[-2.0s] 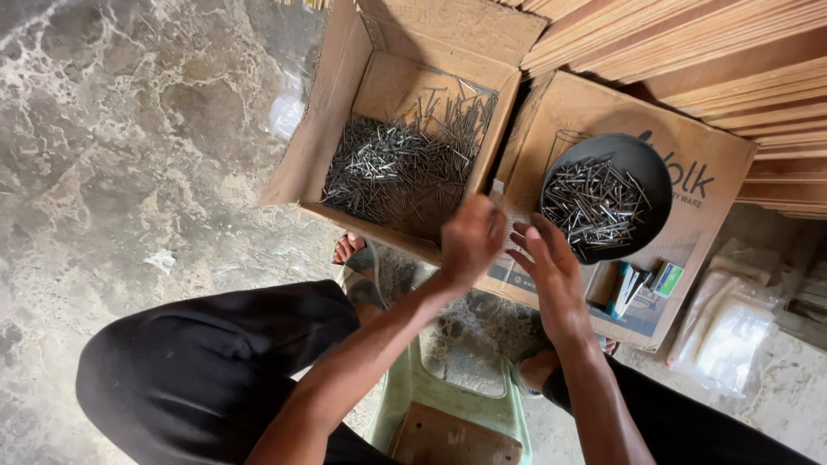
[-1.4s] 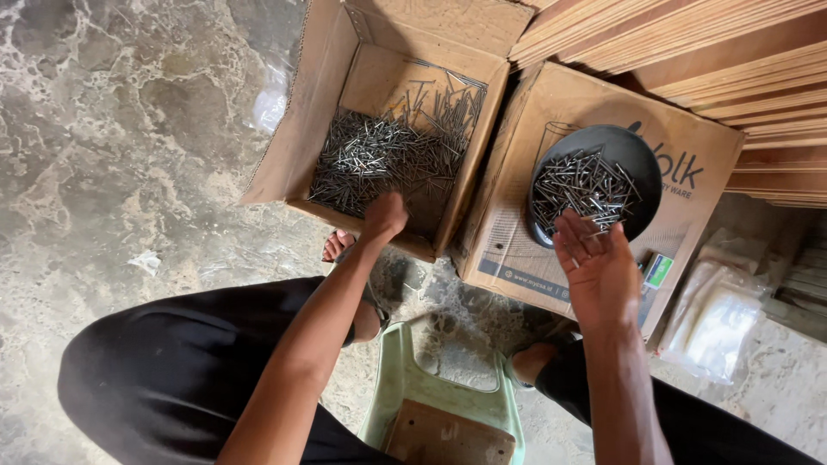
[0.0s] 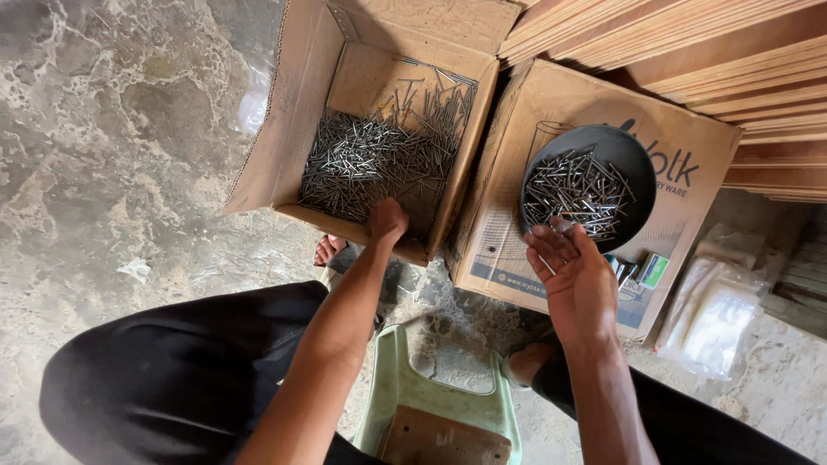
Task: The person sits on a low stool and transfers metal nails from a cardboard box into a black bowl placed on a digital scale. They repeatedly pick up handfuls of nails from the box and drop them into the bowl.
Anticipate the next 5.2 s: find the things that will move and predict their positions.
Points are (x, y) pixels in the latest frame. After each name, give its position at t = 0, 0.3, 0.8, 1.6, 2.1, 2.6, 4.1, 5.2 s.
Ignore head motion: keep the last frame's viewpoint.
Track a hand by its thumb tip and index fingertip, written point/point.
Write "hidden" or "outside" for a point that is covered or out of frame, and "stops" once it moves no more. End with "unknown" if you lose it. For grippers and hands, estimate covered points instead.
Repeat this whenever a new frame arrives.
handful of metal nails: (390, 204) (385, 196) (544, 236) hidden hidden hidden hidden hidden
handful of metal nails: hidden hidden hidden hidden (379, 189) (399, 183) hidden hidden
handful of metal nails: hidden hidden hidden hidden hidden hidden (381, 194) (562, 229)
left hand: (402, 217)/(402, 221) (393, 202)/(391, 202) (553, 248)/(550, 242) (398, 192)/(379, 187) (389, 203)/(384, 199) (407, 194)/(406, 191) (396, 212)/(395, 214) (555, 234)/(543, 213)
right hand: (581, 229)/(554, 222) (555, 234)/(529, 227) (558, 236)/(536, 230) (555, 232)/(541, 223) (549, 232)/(535, 224) (543, 235)/(529, 226) (571, 228)/(553, 219) (588, 227)/(562, 226)

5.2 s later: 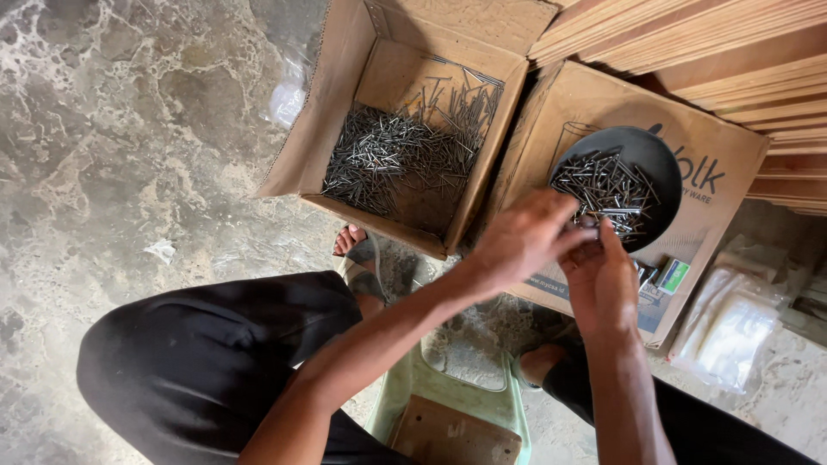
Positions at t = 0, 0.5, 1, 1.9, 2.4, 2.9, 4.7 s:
handful of metal nails: (588, 227) (630, 213) hidden hidden hidden hidden hidden
handful of metal nails: hidden hidden hidden (401, 188) (410, 177) (551, 225) hidden
left hand: (583, 230)/(571, 210) (406, 203)/(416, 188) (382, 186)/(385, 186) (405, 203)/(404, 195) (420, 183)/(418, 179) (561, 240)/(559, 226) (419, 207)/(410, 212)
right hand: (613, 227)/(587, 226) (643, 225)/(661, 224) (601, 223)/(619, 213) (485, 254)/(479, 245) (492, 256)/(486, 245) (534, 235)/(523, 227) (543, 231)/(550, 213)

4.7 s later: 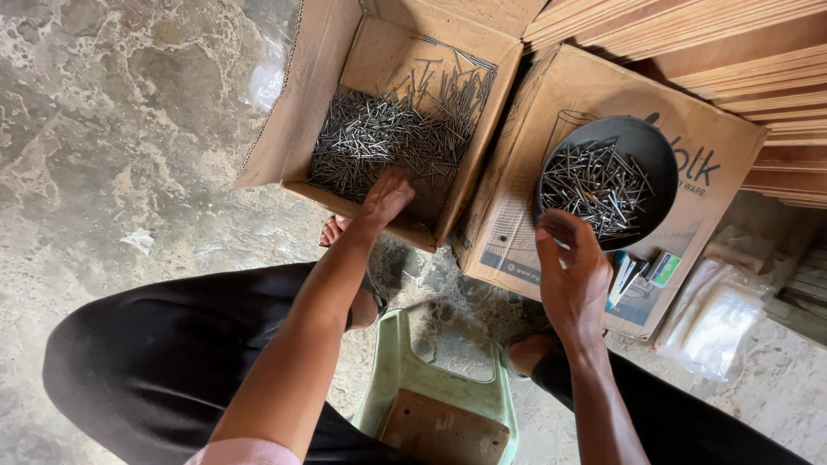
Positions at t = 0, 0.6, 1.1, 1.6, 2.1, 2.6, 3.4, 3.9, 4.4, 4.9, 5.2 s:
handful of metal nails: hidden hidden (405, 188) (583, 223) (620, 230) hidden hidden hidden hidden hidden hidden
handful of metal nails: hidden hidden hidden hidden hidden hidden (535, 217) (611, 230) hidden hidden hidden
left hand: (411, 198)/(402, 203) (402, 201)/(398, 209) (405, 197)/(404, 198) (571, 246)/(583, 236) (383, 201)/(396, 198) (397, 185)/(385, 198) (537, 234)/(526, 220) (450, 156)/(444, 152) (417, 181)/(421, 163) (419, 179)/(422, 176) (428, 198)/(426, 189)
right hand: (543, 233)/(550, 214) (522, 236)/(525, 221) (528, 241)/(528, 225) (598, 224)/(569, 219) (637, 230)/(649, 227) (596, 228)/(616, 214) (556, 221)/(531, 210) (642, 229)/(640, 222) (561, 233)/(572, 213) (511, 239)/(517, 217) (513, 240)/(516, 221)

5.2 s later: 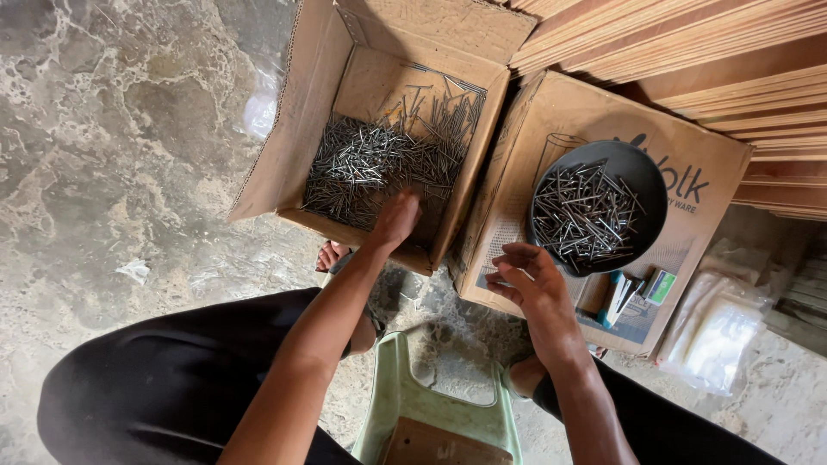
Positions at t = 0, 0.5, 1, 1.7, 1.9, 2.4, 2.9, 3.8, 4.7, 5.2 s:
handful of metal nails: (410, 195) (420, 194) (553, 257) hidden hidden hidden hidden hidden hidden hidden
handful of metal nails: hidden hidden hidden hidden hidden (421, 199) (414, 218) (468, 229) hidden hidden
left hand: (421, 220)/(418, 212) (425, 202)/(419, 200) (530, 276)/(527, 239) (420, 199)/(415, 194) (419, 198)/(416, 199) (428, 206)/(420, 212) (415, 215)/(410, 222) (473, 244)/(476, 223) (414, 200)/(400, 192) (417, 208)/(412, 209)
right hand: (503, 267)/(506, 248) (503, 269)/(503, 249) (581, 248)/(563, 240) (574, 252)/(570, 244) (572, 251)/(566, 243) (568, 262)/(562, 254) (512, 264)/(505, 256) (510, 260)/(491, 250) (622, 252)/(632, 239) (567, 250)/(566, 239)

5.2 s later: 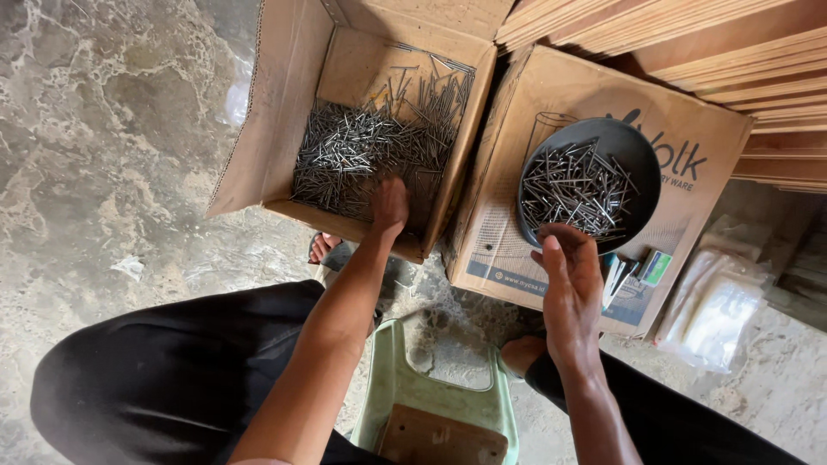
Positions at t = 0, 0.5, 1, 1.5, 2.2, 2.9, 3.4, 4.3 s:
handful of metal nails: (389, 181) (395, 183) (524, 239) (590, 222) hidden hidden hidden hidden
handful of metal nails: hidden hidden hidden hidden hidden (400, 181) (545, 234) hidden
left hand: (409, 195)/(404, 197) (403, 187)/(396, 181) (516, 253)/(525, 235) (419, 171)/(416, 167) (413, 192)/(406, 188) (406, 189)/(405, 193) (536, 251)/(541, 234) (404, 178)/(388, 177)
right hand: (552, 239)/(552, 228) (507, 250)/(512, 235) (540, 235)/(521, 224) (613, 233)/(613, 217) (519, 246)/(530, 218) (513, 250)/(518, 226) (563, 233)/(547, 216) (526, 243)/(540, 219)

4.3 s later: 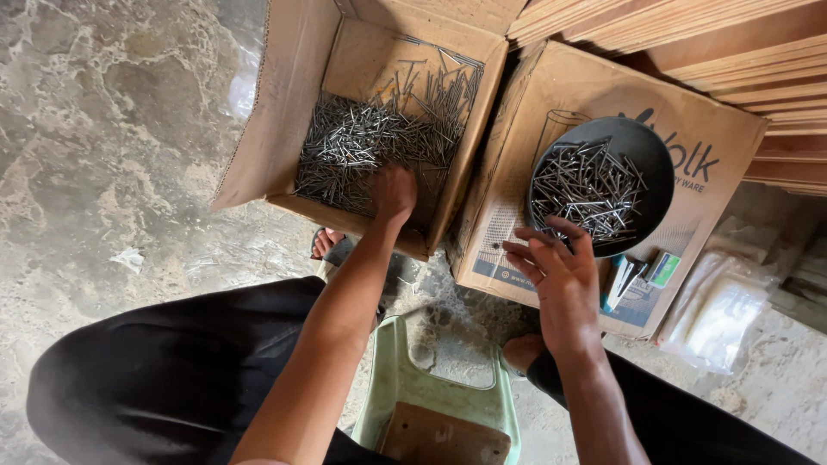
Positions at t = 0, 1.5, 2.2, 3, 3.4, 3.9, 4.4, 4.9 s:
handful of metal nails: (392, 169) (592, 233) hidden hidden hidden hidden hidden hidden
handful of metal nails: hidden hidden (401, 168) (443, 179) (584, 238) hidden hidden hidden
handful of metal nails: hidden hidden hidden hidden hidden hidden (421, 178) (521, 223)
left hand: (410, 174)/(395, 173) (440, 164)/(437, 155) (414, 173)/(405, 170) (470, 186)/(461, 185) (529, 201)/(525, 192) (424, 189)/(430, 169) (426, 191)/(430, 182) (515, 227)/(518, 220)
right hand: (540, 243)/(555, 218) (607, 237)/(605, 227) (522, 247)/(529, 222) (533, 245)/(535, 221) (614, 232)/(586, 221) (613, 236)/(609, 225) (581, 235)/(573, 222) (546, 237)/(535, 224)

